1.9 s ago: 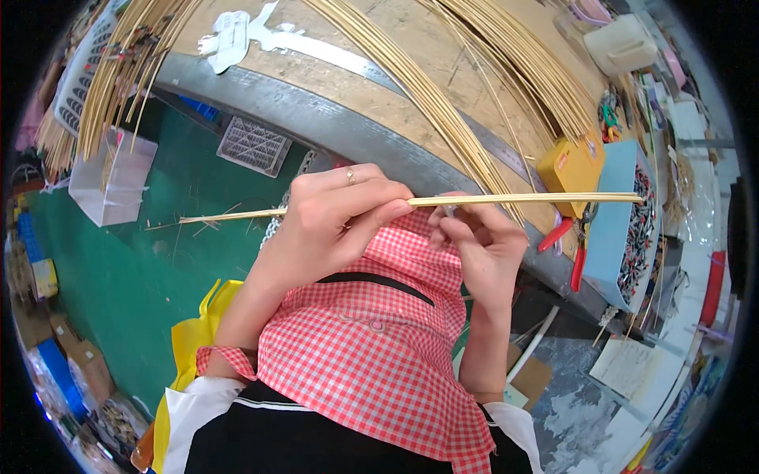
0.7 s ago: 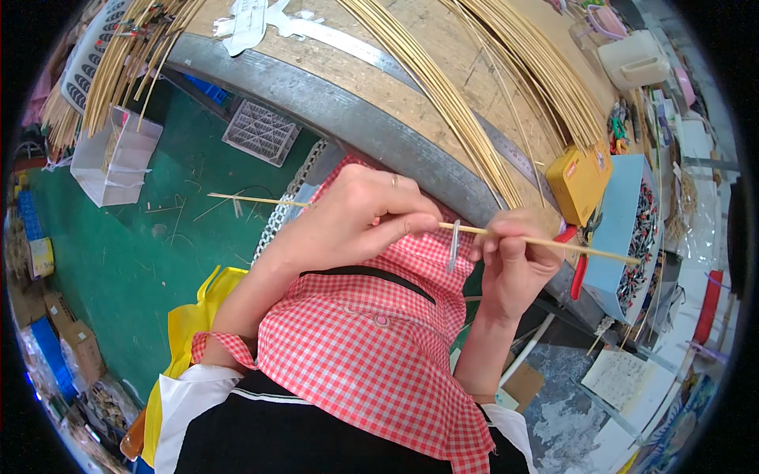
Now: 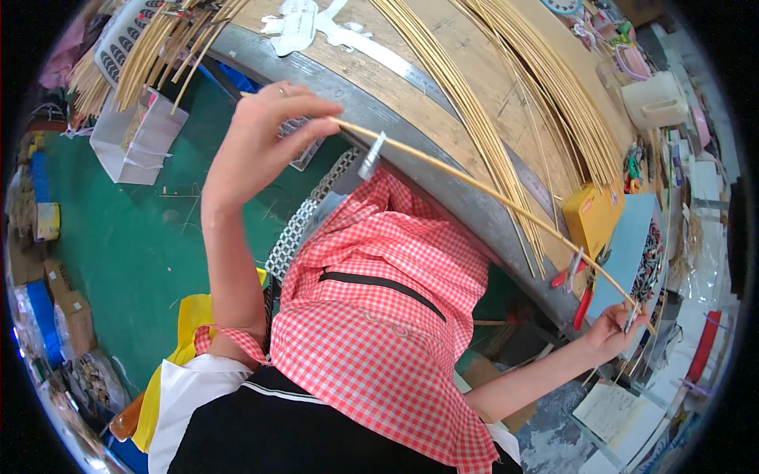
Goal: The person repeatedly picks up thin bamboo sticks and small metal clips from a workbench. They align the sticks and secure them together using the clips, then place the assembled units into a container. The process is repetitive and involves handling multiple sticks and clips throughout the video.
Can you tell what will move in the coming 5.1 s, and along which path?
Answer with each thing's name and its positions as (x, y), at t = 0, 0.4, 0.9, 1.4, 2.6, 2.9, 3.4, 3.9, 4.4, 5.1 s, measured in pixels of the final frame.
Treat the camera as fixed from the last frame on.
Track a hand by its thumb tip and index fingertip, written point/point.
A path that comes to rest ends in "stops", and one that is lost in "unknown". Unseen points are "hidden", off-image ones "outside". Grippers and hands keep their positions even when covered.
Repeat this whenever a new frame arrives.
bundle of thin bamboo sticks: (498, 196) outside outside hidden hidden hidden hidden hidden hidden hidden
bundle of thin bamboo sticks: hidden hidden hidden hidden (471, 59) (341, 70) (341, 86) (333, 84) (335, 90) (340, 90)
left hand: (325, 124)/(333, 109) (197, 61)/(197, 55) (139, 24)/(145, 12) (203, 36)/(213, 12) (394, 133)/(407, 107) (367, 106)/(383, 103) (365, 108)/(379, 111) (368, 115)/(384, 116) (366, 121)/(375, 129) (375, 131)/(384, 135)
right hand: (645, 320)/(644, 309) (627, 291)/(628, 274) (608, 263)/(603, 250) (557, 175)/(565, 168) (520, 185)/(512, 180) (425, 229)/(416, 219) (449, 223)/(453, 210) (434, 236)/(437, 215) (493, 191)/(498, 187) (503, 180)/(508, 180)

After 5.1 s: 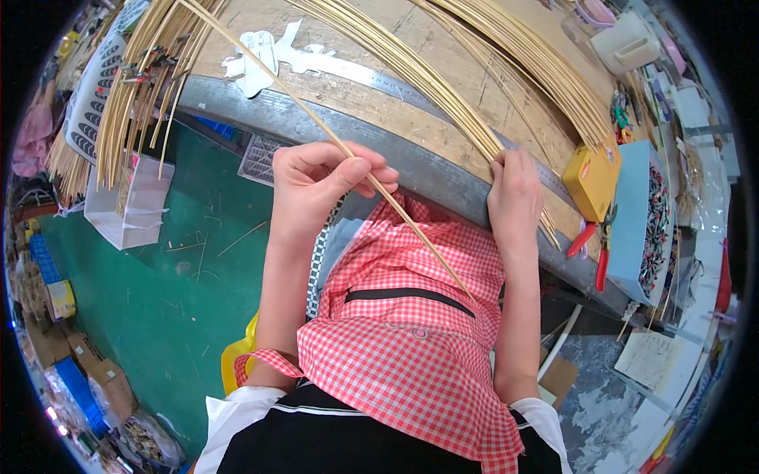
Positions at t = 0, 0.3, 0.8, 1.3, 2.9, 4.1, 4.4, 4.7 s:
bundle of thin bamboo sticks: (320, 124) (321, 125) (314, 121) (316, 113) (527, 139) (530, 140) (526, 138) (523, 136)
left hand: (366, 158)/(375, 159) (363, 152)/(374, 152) (357, 146)/(370, 141) (368, 153)/(378, 151) (471, 176)/(480, 158) (436, 189)/(442, 185) (433, 187)/(439, 183) (430, 186)/(436, 182)
right hand: (499, 166)/(503, 166) (504, 185)/(504, 189) (446, 234)/(448, 229) (429, 241)/(434, 231) (502, 148)/(504, 151) (649, 231)/(649, 228) (662, 230)/(662, 226) (661, 232)/(659, 226)

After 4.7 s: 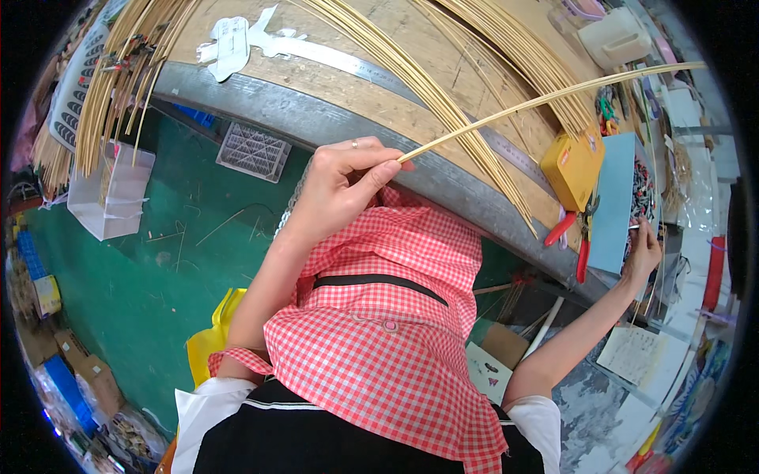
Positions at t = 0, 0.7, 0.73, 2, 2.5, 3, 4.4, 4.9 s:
bundle of thin bamboo sticks: (496, 116) (498, 123) (498, 123) (520, 161) (523, 191) (474, 214) (524, 177) (518, 155)
small metal clip: (634, 226) (458, 186) (458, 188) (490, 181) (449, 208) hidden hidden hidden
left hand: (396, 167)/(403, 164) (397, 171)/(405, 169) (397, 171)/(405, 169) (412, 191)/(420, 187) (394, 193)/(406, 175) (421, 227)/(437, 204) (402, 199)/(404, 201) (394, 188)/(393, 191)
right hand: (645, 225)/(643, 219) (475, 188)/(475, 178) (477, 194)/(477, 183) (489, 194)/(488, 170) (561, 192)/(553, 174) (388, 226)/(385, 218) (626, 201)/(623, 190) (621, 221)/(624, 220)

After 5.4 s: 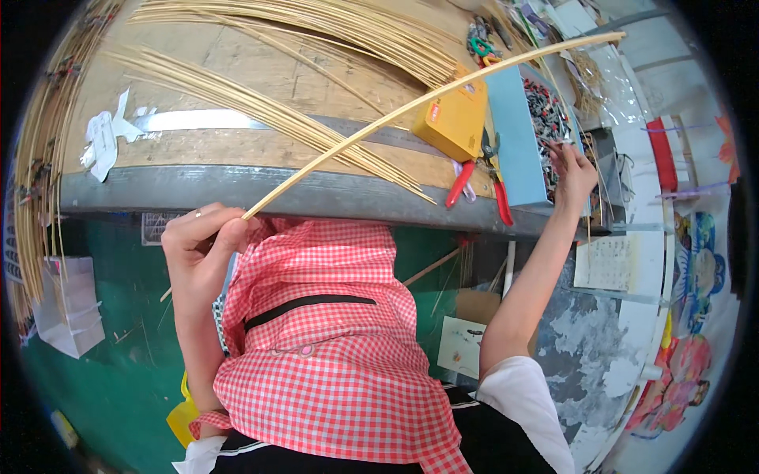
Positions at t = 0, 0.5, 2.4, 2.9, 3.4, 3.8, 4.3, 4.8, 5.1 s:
bundle of thin bamboo sticks: (350, 141) (315, 188) (315, 215) (297, 224) (305, 231) (340, 236) (315, 183) (316, 183) (305, 193)
small metal clip: (560, 145) (322, 204) (286, 250) hidden hidden hidden hidden hidden hidden
left hand: (244, 219)/(251, 224) (260, 221)/(265, 217) (239, 210)/(251, 196) (277, 243)/(275, 225) (290, 248)/(288, 232) (288, 250)/(291, 254) (253, 228)/(259, 230) (260, 222)/(265, 232) (258, 222)/(265, 231)
right hand: (566, 143)/(562, 142) (327, 213)/(316, 196) (322, 206)/(311, 204) (271, 253)/(264, 249) (366, 197)/(357, 193) (333, 236)/(322, 228) (548, 156)/(549, 152) (565, 153)/(567, 154) (530, 147)/(535, 144)

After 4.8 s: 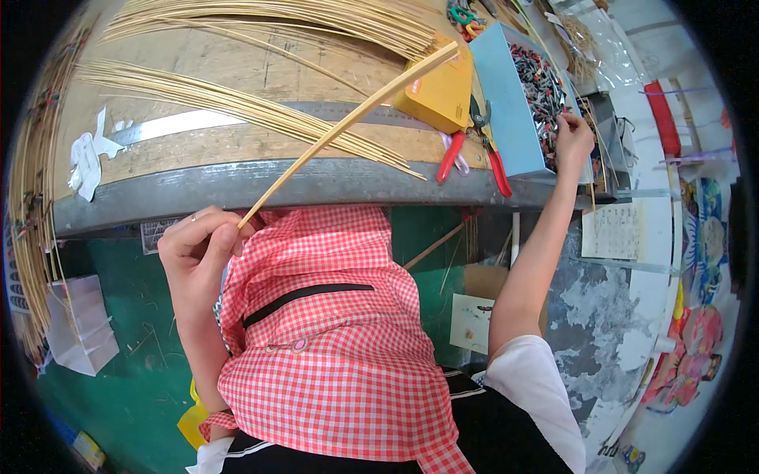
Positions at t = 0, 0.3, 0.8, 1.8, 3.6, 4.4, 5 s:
bundle of thin bamboo sticks: (291, 172) (280, 183) (258, 190) (255, 205) (170, 113) hidden hidden
small metal clip: hidden hidden (158, 318) (147, 326) (112, 211) hidden hidden
small metal clip: hidden (516, 119) (308, 170) (284, 197) hidden hidden hidden
left hand: (237, 220)/(245, 229) (236, 220)/(245, 228) (225, 217)/(233, 220) (247, 211)/(245, 204) (78, 244)/(77, 242) unknown
right hand: (560, 117)/(563, 118) (521, 111)/(525, 107) (303, 163)/(299, 144) (295, 202)/(275, 185) (543, 132)/(531, 116) (492, 117)/(476, 106) (399, 86)/(382, 86)

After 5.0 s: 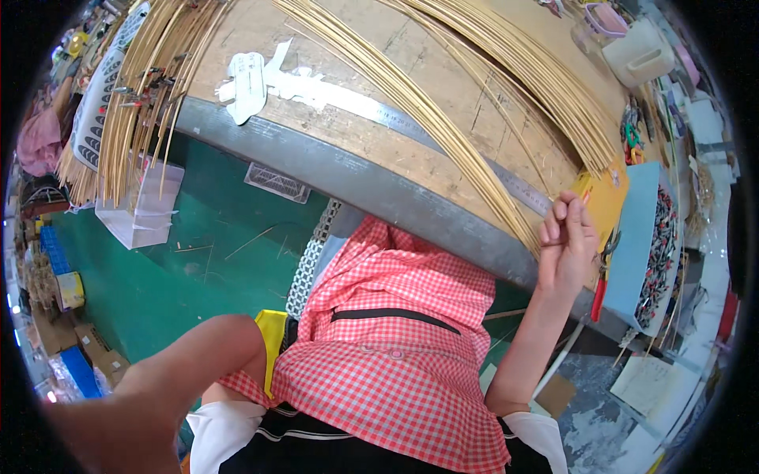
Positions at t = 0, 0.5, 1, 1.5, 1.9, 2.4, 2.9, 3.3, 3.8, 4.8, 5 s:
bundle of thin bamboo sticks: (480, 83) (480, 83) (480, 83) (441, 27) (255, 166) (246, 188) (239, 190) (230, 189) (249, 203) (266, 204) (272, 198)
right hand: (578, 201)/(565, 191) (534, 130)/(537, 109) (506, 105)/(512, 87) (509, 102)/(510, 94) (408, 272)/(401, 267) (391, 278)/(382, 272) (404, 266)/(397, 256) (398, 277)/(389, 265) (429, 237)/(425, 222) (513, 162)/(512, 162) (498, 188)/(500, 187)

